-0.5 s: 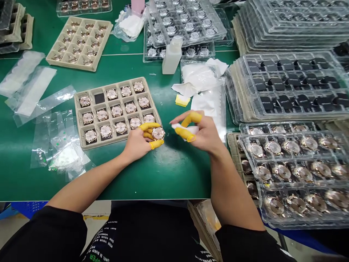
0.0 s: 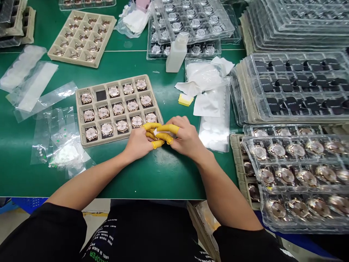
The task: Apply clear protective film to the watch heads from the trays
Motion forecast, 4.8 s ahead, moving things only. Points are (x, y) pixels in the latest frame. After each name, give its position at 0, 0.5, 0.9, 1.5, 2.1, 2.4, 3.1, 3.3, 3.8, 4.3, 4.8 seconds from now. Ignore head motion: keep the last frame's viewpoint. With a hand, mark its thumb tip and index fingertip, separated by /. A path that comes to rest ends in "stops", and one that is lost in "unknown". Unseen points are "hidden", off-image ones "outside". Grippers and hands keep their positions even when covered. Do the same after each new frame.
small white wiping cloth: (157, 132) (172, 135) (178, 134) (168, 137) (174, 111) stops
clear sheet of round protective films: (215, 125) (215, 125) (215, 125) (215, 125) (215, 125) (215, 125) (215, 129) (219, 126) (286, 101) (219, 141) (170, 171)
right hand: (163, 132)/(161, 131) (161, 132)/(161, 132) (162, 134)/(162, 133) (161, 133)/(161, 133) (196, 138)/(206, 117) (210, 148)/(210, 134) (236, 125)/(232, 119) (234, 126)/(237, 118) (308, 99)/(342, 97) unknown

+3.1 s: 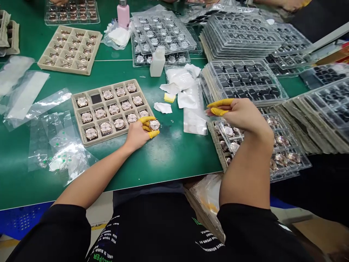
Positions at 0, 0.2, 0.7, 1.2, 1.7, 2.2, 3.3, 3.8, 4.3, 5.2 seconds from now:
rose gold watch head: (155, 125) (155, 126) (155, 125) (154, 123) (154, 123) (154, 123) (156, 125) (155, 125) (157, 128) (159, 132)
clear sheet of round protective films: (196, 115) (198, 112) (233, 88) (192, 129) (167, 154) (157, 164) stops
left hand: (158, 134)/(156, 120) (158, 134)/(157, 121) (159, 134)/(156, 120) (161, 133)/(155, 118) (161, 131)/(154, 117) (163, 134)/(153, 117) (164, 136)/(157, 120) (164, 134)/(156, 120) (164, 138)/(161, 123) (162, 139)/(162, 124)
right hand: (210, 112)/(206, 108) (208, 112)/(210, 107) (247, 87)/(264, 85) unknown

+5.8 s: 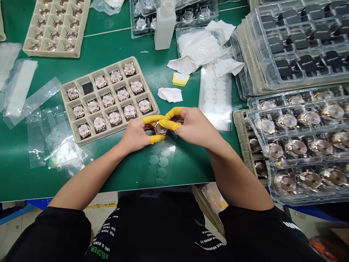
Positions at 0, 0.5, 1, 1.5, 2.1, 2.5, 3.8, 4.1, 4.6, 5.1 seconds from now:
rose gold watch head: (161, 128) (161, 128) (159, 123) (159, 123) (158, 122) (157, 121) (157, 121) (155, 121) (157, 121) (159, 122)
small yellow and white card: (181, 79) (181, 79) (181, 79) (180, 81) (184, 88) (188, 96) (161, 127) (161, 125) (158, 127) (179, 118)
left hand: (163, 138)/(165, 119) (164, 138)/(165, 118) (165, 134)/(162, 115) (164, 133)/(162, 115) (163, 133)/(161, 114) (162, 132)/(161, 114) (161, 133)/(160, 115) (162, 133)/(158, 115) (160, 132)/(159, 114) (164, 132)/(163, 114)
right hand: (163, 125)/(161, 125) (163, 120)/(163, 118) (183, 91)/(183, 85) (176, 87)/(180, 80) (170, 85)/(169, 89) (193, 98)/(185, 93) (173, 125)/(160, 127) (175, 122)/(158, 122) (169, 126)/(155, 127) (169, 115)/(171, 95)

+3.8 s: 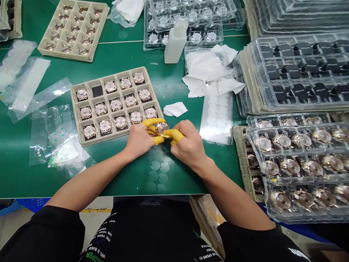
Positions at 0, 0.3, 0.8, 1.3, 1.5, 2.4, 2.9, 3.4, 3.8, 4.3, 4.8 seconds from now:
rose gold watch head: (162, 129) (161, 129) (162, 128) (164, 130) (163, 128) hidden hidden (95, 94) stops
rose gold watch head: (82, 95) (82, 95) (82, 95) (82, 95) (82, 95) (82, 95) (75, 92) (95, 156) (94, 156) (125, 136) (164, 129)
small yellow and white card: (165, 135) (165, 132) (162, 134) (182, 128) (182, 127) (182, 123) stops
left hand: (165, 141)/(165, 123) (166, 141)/(163, 123) (164, 140)/(164, 122) (168, 140)/(168, 123) (169, 139)/(167, 117) (161, 125)/(159, 123) (162, 134)/(164, 127) (167, 136)/(166, 127) (165, 137)/(169, 129) unknown
right hand: (178, 134)/(165, 135) (180, 132)/(164, 130) (174, 135)/(160, 135) (174, 125)/(178, 106) (166, 124)/(167, 115) (89, 101)/(87, 98) (81, 96)/(73, 91) (100, 142)/(95, 142) (101, 146)/(102, 151) (119, 146)/(122, 133) (157, 135)/(164, 122)

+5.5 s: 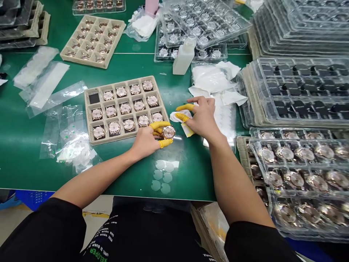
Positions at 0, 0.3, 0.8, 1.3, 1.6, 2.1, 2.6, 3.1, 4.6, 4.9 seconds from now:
small white wiping cloth: (179, 116) (197, 110) (211, 59) (192, 29) (191, 38) (190, 41) (187, 43) (189, 44) (172, 134) (169, 134)
right hand: (181, 113)/(180, 109) (201, 102)/(198, 101) (207, 43)/(214, 47) (196, 24)/(201, 43) (193, 36)/(202, 44) (186, 43)/(198, 36) (187, 16)/(202, 39) (185, 36)/(195, 38) (173, 133)/(168, 134) (171, 132)/(169, 133)

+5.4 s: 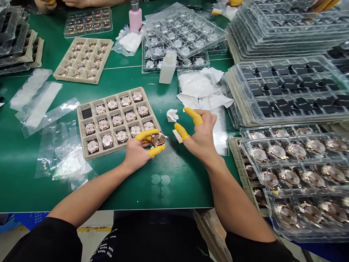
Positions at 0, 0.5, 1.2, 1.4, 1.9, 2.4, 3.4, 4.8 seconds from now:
rose gold watch head: (158, 139) (154, 137) (160, 143) (162, 145) (160, 140) stops
small yellow and white card: (178, 135) (178, 135) (178, 135) (178, 135) (178, 135) hidden hidden (163, 146)
left hand: (165, 147)/(158, 132) (161, 146)/(152, 129) (164, 152)/(162, 136) (165, 154)/(164, 138) (166, 152)/(162, 133) stops
right hand: (175, 125)/(178, 111) (161, 138)/(164, 129) (164, 141)/(161, 132) (169, 137)/(168, 134) (178, 128)/(179, 129) (164, 139)/(163, 139) (161, 139)/(163, 140) (176, 144)/(162, 144)

